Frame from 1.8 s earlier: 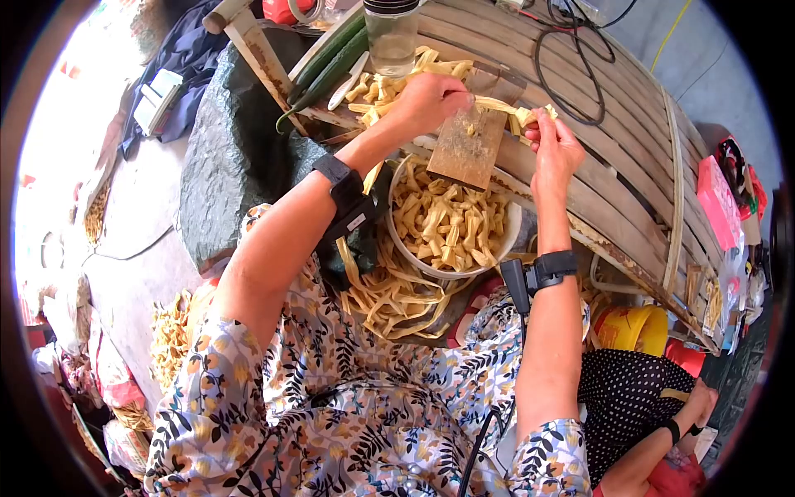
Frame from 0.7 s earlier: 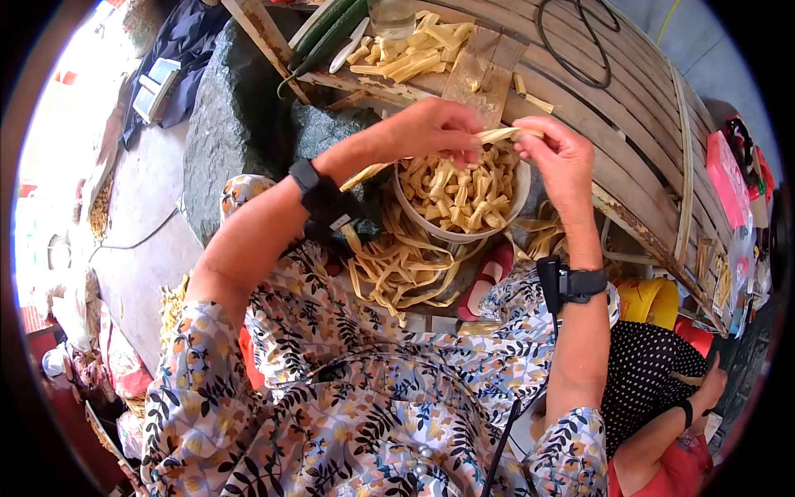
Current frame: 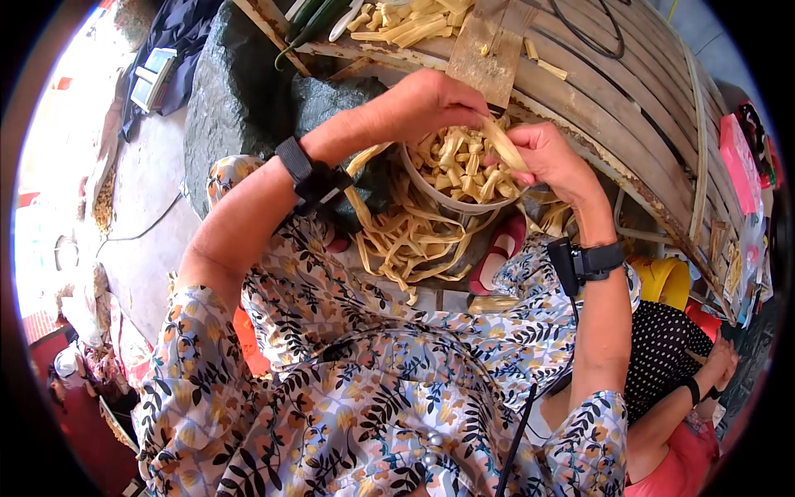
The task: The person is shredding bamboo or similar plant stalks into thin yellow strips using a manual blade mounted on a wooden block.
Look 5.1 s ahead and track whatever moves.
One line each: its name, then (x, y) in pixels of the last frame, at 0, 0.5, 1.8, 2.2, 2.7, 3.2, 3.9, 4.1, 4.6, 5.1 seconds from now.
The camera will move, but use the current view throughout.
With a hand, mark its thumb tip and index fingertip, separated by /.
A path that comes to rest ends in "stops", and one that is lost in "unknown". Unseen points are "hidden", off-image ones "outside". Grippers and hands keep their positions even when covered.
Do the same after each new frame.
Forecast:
long yellow strip: (501, 142) (514, 115) (505, 110) (491, 105) (492, 16) (477, 20) (511, 108) (505, 134) (496, 113) (495, 108)
left hand: (475, 122)/(484, 113) (506, 113)/(517, 148) (486, 105)/(494, 124) (480, 99)/(486, 121) (472, 11)/(469, 19) (465, 20)/(461, 26) (491, 110)/(503, 100) (492, 138)/(500, 125) (494, 117)/(501, 143) (484, 90)/(485, 99)
right hand: (495, 150)/(488, 157) (501, 112)/(491, 103) (543, 97)/(535, 94) (509, 96)/(501, 94) (547, 20)/(531, 24) (543, 36)/(532, 42) (521, 79)/(515, 86) (506, 118)/(501, 127) (501, 101)/(486, 91) (489, 114)/(489, 108)

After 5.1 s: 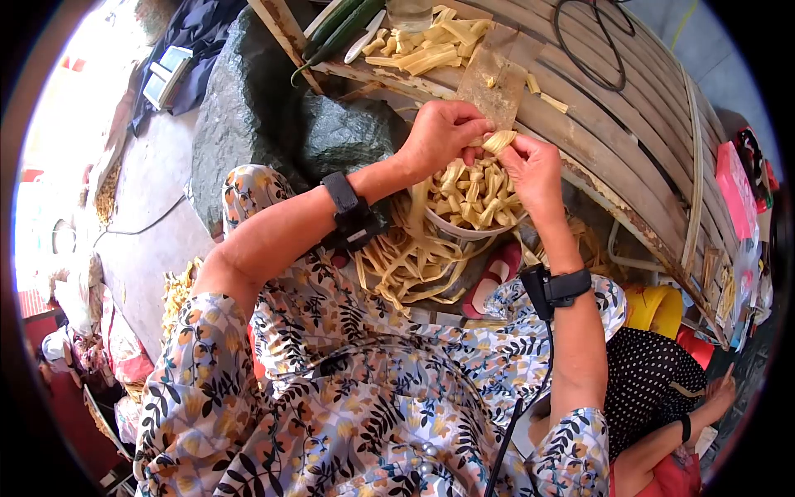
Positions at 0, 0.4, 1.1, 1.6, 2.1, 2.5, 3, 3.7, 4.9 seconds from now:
long yellow strip: (497, 142) (492, 135) (498, 116) (513, 84) (506, 49) (487, 48) (504, 130) (506, 172) (503, 133)
left hand: (488, 124)/(488, 133) (490, 135)/(483, 134) (480, 109)/(469, 129) (504, 73)/(499, 93) (486, 42)/(484, 49) (473, 46)/(471, 55) (488, 131)/(493, 132) (479, 154)/(485, 152) (503, 146)/(485, 148)
right hand: (491, 147)/(491, 141) (495, 148)/(493, 142) (568, 114)/(561, 109) (531, 79)/(530, 79) (541, 57)/(545, 60) (538, 78)/(538, 80) (532, 130)/(529, 121) (493, 180)/(467, 183) (501, 144)/(501, 139)

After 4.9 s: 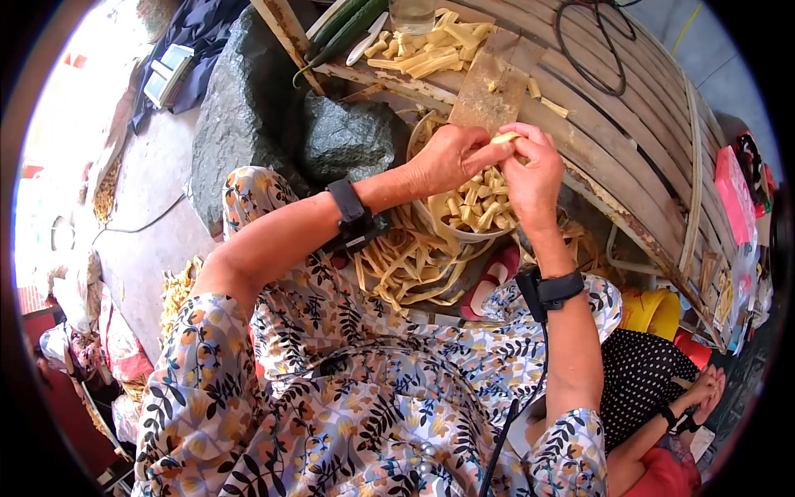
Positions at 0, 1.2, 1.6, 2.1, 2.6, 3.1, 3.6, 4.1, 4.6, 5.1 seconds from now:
long yellow strip: (503, 138) (498, 100) (504, 74) (492, 60) (512, 126) (505, 167) (497, 149) (498, 140) (505, 132) (502, 138)
left hand: (503, 151)/(485, 153) (477, 93)/(471, 108) (490, 68)/(488, 84) (483, 51)/(475, 60) (504, 129)/(495, 142) (484, 169)/(492, 155) (486, 153)/(496, 188) (487, 126)/(488, 139) (498, 130)/(492, 135) (485, 137)/(487, 156)
right hand: (501, 148)/(501, 143) (526, 95)/(518, 96) (536, 75)/(530, 75) (529, 74)/(528, 76) (513, 142)/(510, 124) (503, 142)/(493, 149) (485, 153)/(479, 131) (489, 142)/(492, 139) (505, 143)/(503, 137) (513, 136)/(505, 136)

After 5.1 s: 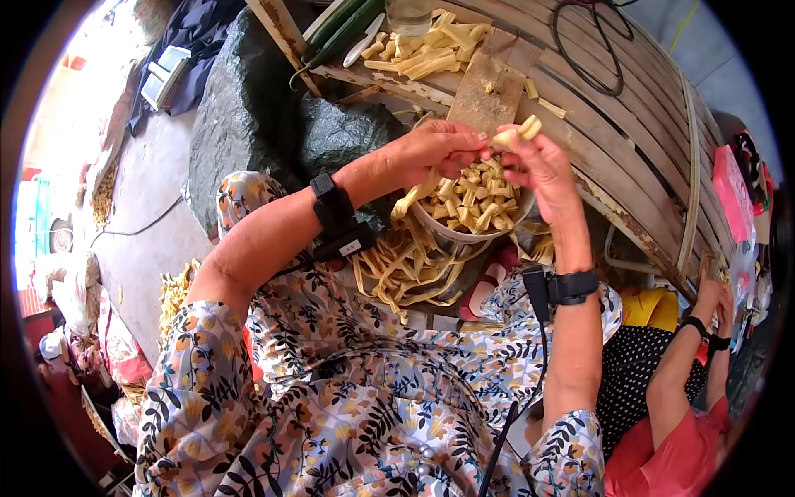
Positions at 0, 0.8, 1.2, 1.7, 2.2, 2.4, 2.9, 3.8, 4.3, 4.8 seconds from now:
long yellow strip: (501, 139) (504, 60) (483, 58) (499, 138) (503, 182) (490, 191) (497, 166) (497, 148) (499, 150) (513, 56)
left hand: (483, 138)/(485, 157) (487, 56)/(486, 65) (479, 54)/(477, 63) (494, 152)/(493, 150) (479, 178)/(497, 170) (475, 177)/(475, 165) (495, 161)/(509, 199) (494, 148)/(488, 150) (485, 147)/(486, 169) (494, 50)/(491, 60)
right hand: (511, 137)/(503, 136) (542, 59)/(536, 68) (544, 76)/(540, 86) (506, 145)/(502, 140) (495, 151)/(487, 159) (481, 181)/(469, 200) (485, 172)/(477, 155) (501, 156)/(498, 149) (517, 136)/(512, 138) (548, 62)/(545, 61)

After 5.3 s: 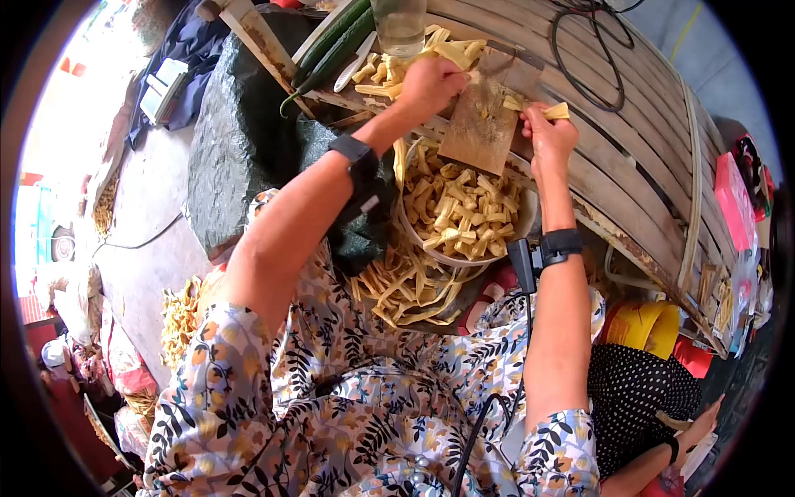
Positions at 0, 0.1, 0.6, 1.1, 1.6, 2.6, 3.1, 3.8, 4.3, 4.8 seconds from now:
long yellow strip: (472, 77) (477, 82) (487, 169) (495, 222) (505, 203) (488, 176) (497, 184) (502, 84) (476, 77) (489, 175)
left hand: (473, 81)/(467, 85) (471, 88)/(470, 96) (481, 182)/(482, 165) (480, 214)/(485, 203) (514, 203)/(519, 239) (487, 178)/(477, 180) (480, 186)/(479, 207) (479, 86)/(480, 95) (461, 87)/(460, 89) (476, 185)/(479, 175)
right hand: (525, 103)/(526, 102) (524, 112)/(524, 108) (511, 174)/(510, 161) (482, 214)/(480, 222) (506, 188)/(499, 169) (489, 186)/(487, 180) (508, 181)/(504, 174) (536, 92)/(531, 91) (537, 105)/(534, 106) (509, 179)/(510, 170)

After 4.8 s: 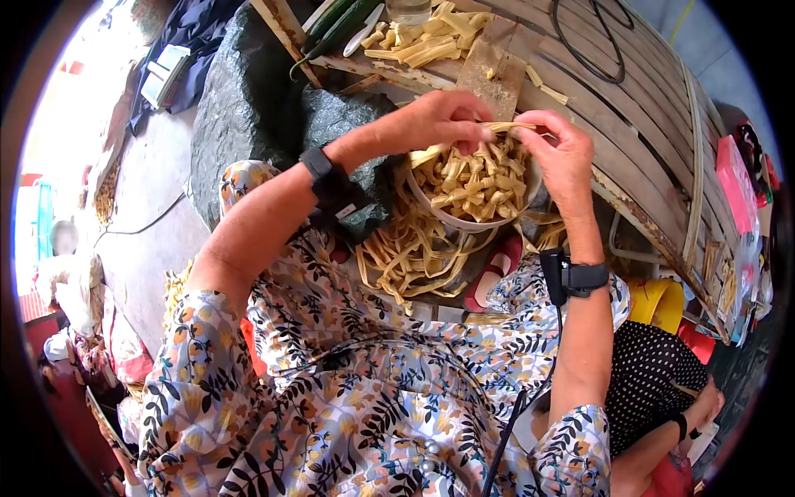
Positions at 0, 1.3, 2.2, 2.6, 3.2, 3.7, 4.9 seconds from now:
long yellow strip: (499, 127) (520, 125) (500, 135) (489, 128) (502, 131) (493, 132) (478, 87)
left hand: (487, 135)/(489, 128) (508, 121)/(515, 132) (497, 147)/(494, 131) (480, 126)/(484, 130) (483, 137)/(485, 154) (478, 129)/(477, 151) (464, 95)/(472, 87)
right hand: (519, 131)/(520, 122) (507, 127)/(508, 106) (498, 144)/(498, 133) (495, 142)/(498, 134) (539, 122)/(539, 117) (515, 128)/(510, 125) (509, 130)/(508, 132)

